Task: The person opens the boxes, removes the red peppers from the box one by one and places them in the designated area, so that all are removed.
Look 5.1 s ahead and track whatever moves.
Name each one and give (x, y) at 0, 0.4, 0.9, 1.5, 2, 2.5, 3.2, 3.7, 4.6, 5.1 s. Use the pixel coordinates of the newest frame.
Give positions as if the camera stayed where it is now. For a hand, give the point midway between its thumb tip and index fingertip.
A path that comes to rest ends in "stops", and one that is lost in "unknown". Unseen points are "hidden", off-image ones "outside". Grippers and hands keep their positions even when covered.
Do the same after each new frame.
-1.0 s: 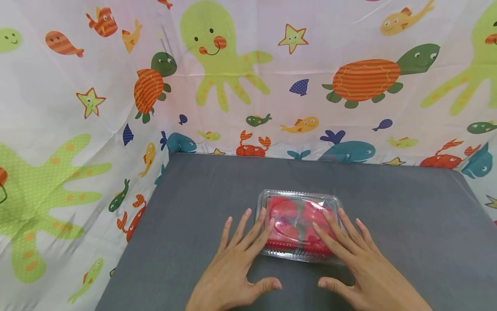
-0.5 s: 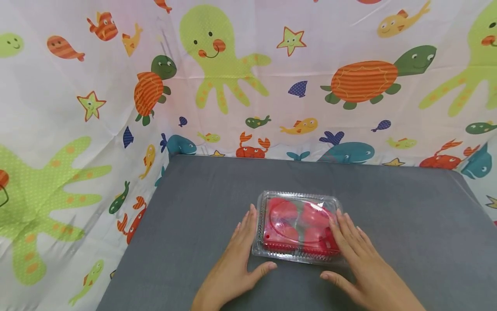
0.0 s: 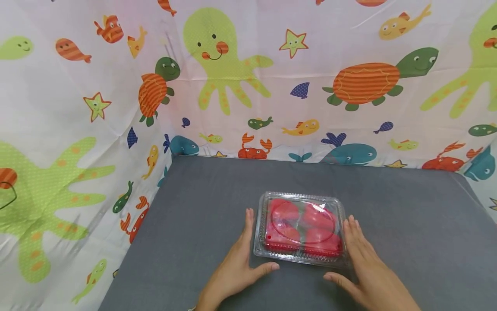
right hand: (331, 248) (332, 246) (333, 245) (335, 243) (336, 244) (333, 249) (335, 254) (336, 252) (350, 238) (352, 225)

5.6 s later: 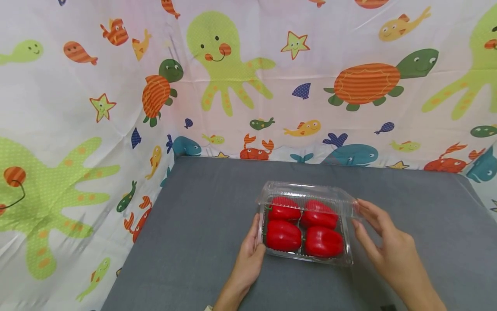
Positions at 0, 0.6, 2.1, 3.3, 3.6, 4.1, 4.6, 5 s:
clear plastic clamshell box: (305, 224) (305, 221) (306, 213) (306, 210) stops
right hand: (355, 215) (355, 203) (345, 189) (342, 188) (340, 188) stops

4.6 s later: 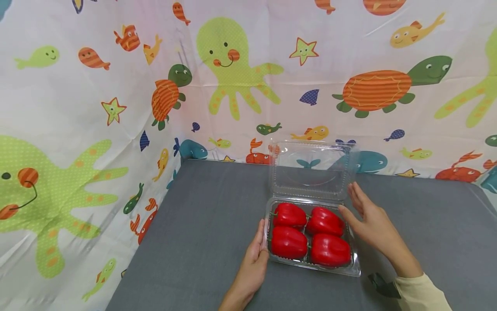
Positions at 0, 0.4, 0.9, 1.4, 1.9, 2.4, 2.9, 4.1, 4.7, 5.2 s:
right hand: (345, 195) (345, 194) (343, 195) (343, 196) (340, 198) (339, 200) (335, 209) (325, 248) stops

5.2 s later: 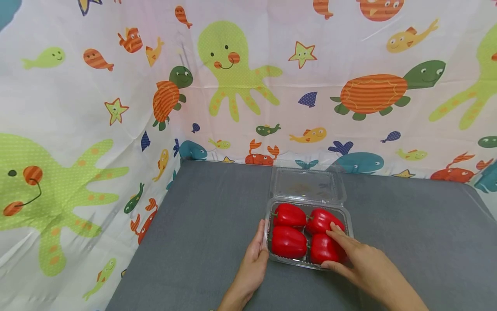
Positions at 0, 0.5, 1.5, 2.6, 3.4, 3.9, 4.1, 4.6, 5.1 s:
red bell pepper: (328, 250) (328, 250) (328, 248) (332, 248) (336, 249) (342, 240) (348, 236) (361, 226) (371, 220)
right hand: (325, 248) (324, 249) (327, 247) (332, 245) (335, 246) (345, 239) (350, 235) (363, 227) (371, 222)

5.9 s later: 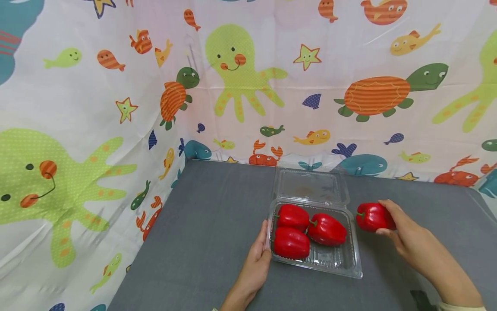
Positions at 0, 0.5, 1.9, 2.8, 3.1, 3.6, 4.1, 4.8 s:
right hand: (376, 219) (378, 221) (381, 214) (384, 211) (377, 209) (349, 218) (330, 223) (325, 226)

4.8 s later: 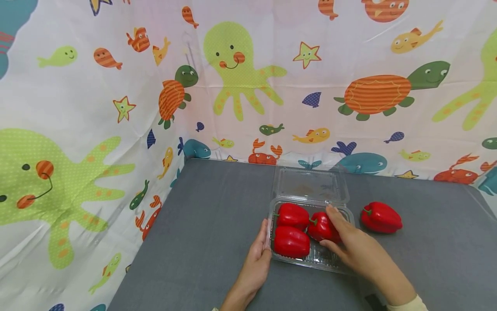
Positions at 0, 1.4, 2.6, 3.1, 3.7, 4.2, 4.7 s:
red bell pepper: (326, 227) (328, 227) (349, 218) (365, 214) (387, 213) (405, 214) (418, 217)
right hand: (325, 225) (330, 226) (353, 219) (369, 216) (394, 214) (411, 215) (427, 218)

